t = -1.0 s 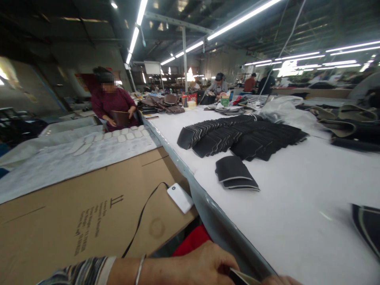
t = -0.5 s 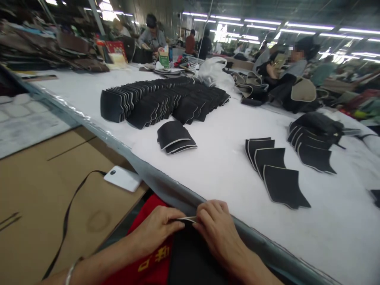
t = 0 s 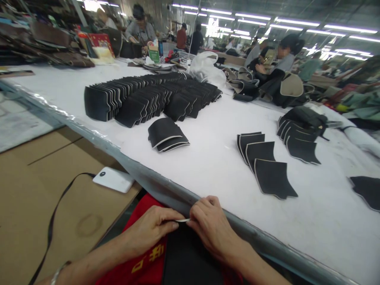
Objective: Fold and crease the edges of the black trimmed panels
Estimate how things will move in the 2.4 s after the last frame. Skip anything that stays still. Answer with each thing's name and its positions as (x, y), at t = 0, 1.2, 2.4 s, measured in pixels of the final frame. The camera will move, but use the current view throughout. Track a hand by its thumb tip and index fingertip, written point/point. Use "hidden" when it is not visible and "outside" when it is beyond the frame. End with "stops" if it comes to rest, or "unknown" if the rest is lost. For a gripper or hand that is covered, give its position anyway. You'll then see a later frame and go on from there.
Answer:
black trimmed panel: (191, 255) (200, 256) (199, 250)
left hand: (181, 225)/(192, 226) (195, 223)/(194, 234) (197, 219)/(193, 229)
right hand: (189, 218)/(193, 223) (195, 224)/(199, 224) (207, 222)/(211, 225)

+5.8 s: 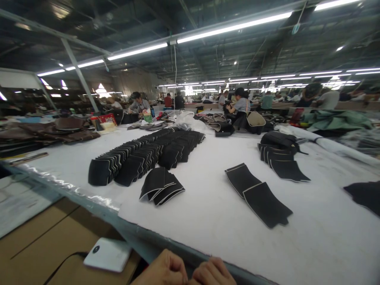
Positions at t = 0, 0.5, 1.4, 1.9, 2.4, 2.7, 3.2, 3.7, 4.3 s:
left hand: (181, 284)/outside outside (183, 272)/outside outside outside outside outside outside outside

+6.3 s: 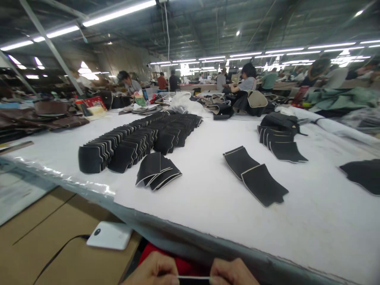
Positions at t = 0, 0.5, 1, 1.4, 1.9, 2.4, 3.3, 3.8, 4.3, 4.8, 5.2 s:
black trimmed panel: (194, 281) (171, 229) (155, 192) (145, 169) stops
black trimmed panel: (264, 185) (259, 182) (266, 190) (212, 268) outside outside outside outside outside outside outside

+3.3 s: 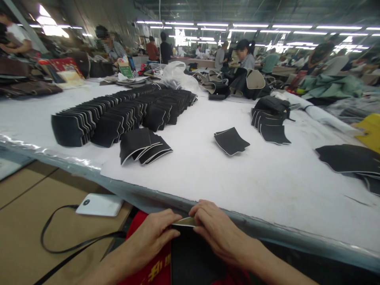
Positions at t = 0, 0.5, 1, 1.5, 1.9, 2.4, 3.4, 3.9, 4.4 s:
black trimmed panel: (195, 255) (197, 259) (198, 261) (200, 258) (198, 259) (199, 251) (182, 214) hidden hidden
left hand: (181, 229)/(181, 234) (182, 229)/(181, 243) (185, 230)/(191, 239) (191, 229)/(197, 235) (192, 228)/(194, 236) (194, 226)/(192, 237) (170, 202)/(177, 203) unknown
right hand: (198, 227)/(196, 230) (197, 225)/(194, 230) (196, 225)/(198, 233) (199, 229)/(195, 225) (196, 228)/(200, 227) (202, 227)/(209, 225) (196, 201)/(201, 213) (230, 140)/(233, 133) (232, 142)/(236, 141)

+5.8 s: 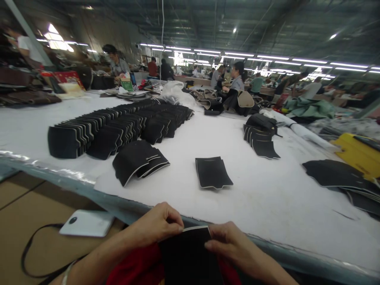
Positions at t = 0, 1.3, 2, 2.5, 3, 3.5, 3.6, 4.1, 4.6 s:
black trimmed panel: (189, 256) (175, 271) (188, 277) (189, 282) (193, 281) stops
left hand: (181, 230)/(181, 239) (179, 231)/(178, 236) (174, 250)/(173, 262) (177, 252)/(184, 257) (187, 249)/(192, 259) (187, 250)/(190, 262) (190, 250)/(190, 263) (193, 251)/(190, 264) (193, 250)/(188, 267)
right hand: (205, 246)/(210, 255) (184, 277)/(192, 274) (189, 240)/(188, 242) (187, 242)/(191, 248) (190, 247)/(192, 245) (191, 251)/(199, 256) (191, 252)/(199, 256) (203, 250)/(209, 256) (197, 256)/(199, 259)

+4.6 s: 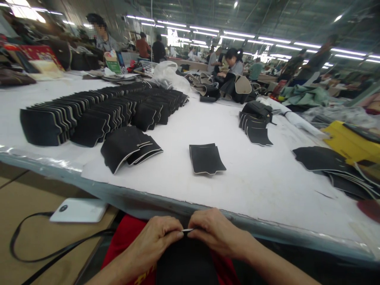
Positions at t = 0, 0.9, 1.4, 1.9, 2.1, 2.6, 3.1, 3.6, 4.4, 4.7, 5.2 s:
black trimmed panel: (185, 258) (175, 216) (139, 173) (116, 144) stops
black trimmed panel: (207, 158) (207, 158) (204, 158) (203, 166) (188, 208) (179, 234) (174, 242) (171, 249) (171, 250) (167, 254) (160, 251)
left hand: (185, 230)/(180, 245) (166, 202)/(172, 191) unknown
right hand: (189, 235)/(191, 238) (183, 197)/(187, 210) (206, 158)/(215, 144) (219, 150)/(221, 155) (202, 183)/(206, 186) (192, 207)/(196, 210) (182, 225)/(176, 218) (177, 227)/(182, 228) (173, 222)/(179, 224) (171, 225)/(178, 229) (171, 247)/(177, 244)

